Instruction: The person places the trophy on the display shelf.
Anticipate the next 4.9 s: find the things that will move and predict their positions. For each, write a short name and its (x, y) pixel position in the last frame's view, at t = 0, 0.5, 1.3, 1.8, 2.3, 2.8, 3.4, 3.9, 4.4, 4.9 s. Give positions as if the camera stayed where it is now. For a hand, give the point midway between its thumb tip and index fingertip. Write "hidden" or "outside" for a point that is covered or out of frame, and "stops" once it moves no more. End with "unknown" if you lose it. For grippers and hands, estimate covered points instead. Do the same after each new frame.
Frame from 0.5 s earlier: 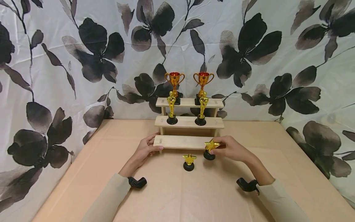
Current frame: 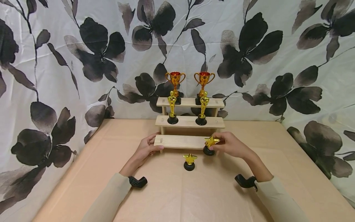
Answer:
small gold star trophy with black base: (210, 146) (208, 140) (206, 135) (205, 135) stops
right hand: (214, 146) (211, 141) (210, 137) (209, 136) (207, 136) stops

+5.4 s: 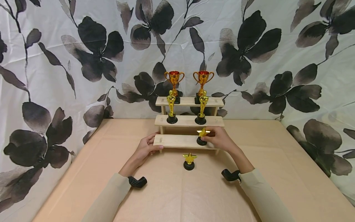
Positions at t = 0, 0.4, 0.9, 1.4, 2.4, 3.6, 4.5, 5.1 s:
right hand: (206, 137) (206, 137) (206, 137) (207, 137) (213, 131) (195, 160) stops

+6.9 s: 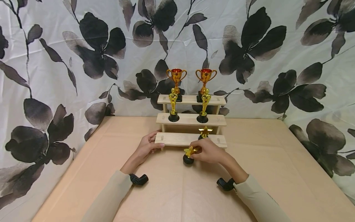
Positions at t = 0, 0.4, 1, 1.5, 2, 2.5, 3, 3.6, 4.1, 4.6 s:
small gold star trophy with black base: (189, 155) (187, 153) (185, 149) (182, 143) (178, 139) (175, 135) stops
right hand: (194, 155) (192, 154) (190, 151) (188, 145) (182, 139) (178, 135) stops

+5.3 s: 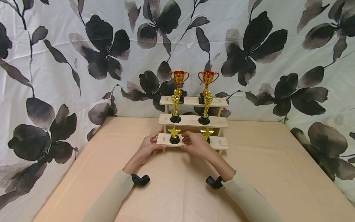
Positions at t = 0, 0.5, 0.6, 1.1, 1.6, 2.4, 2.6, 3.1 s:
right hand: (185, 142) (190, 151) (192, 152) (208, 144) (228, 133) (246, 128) stops

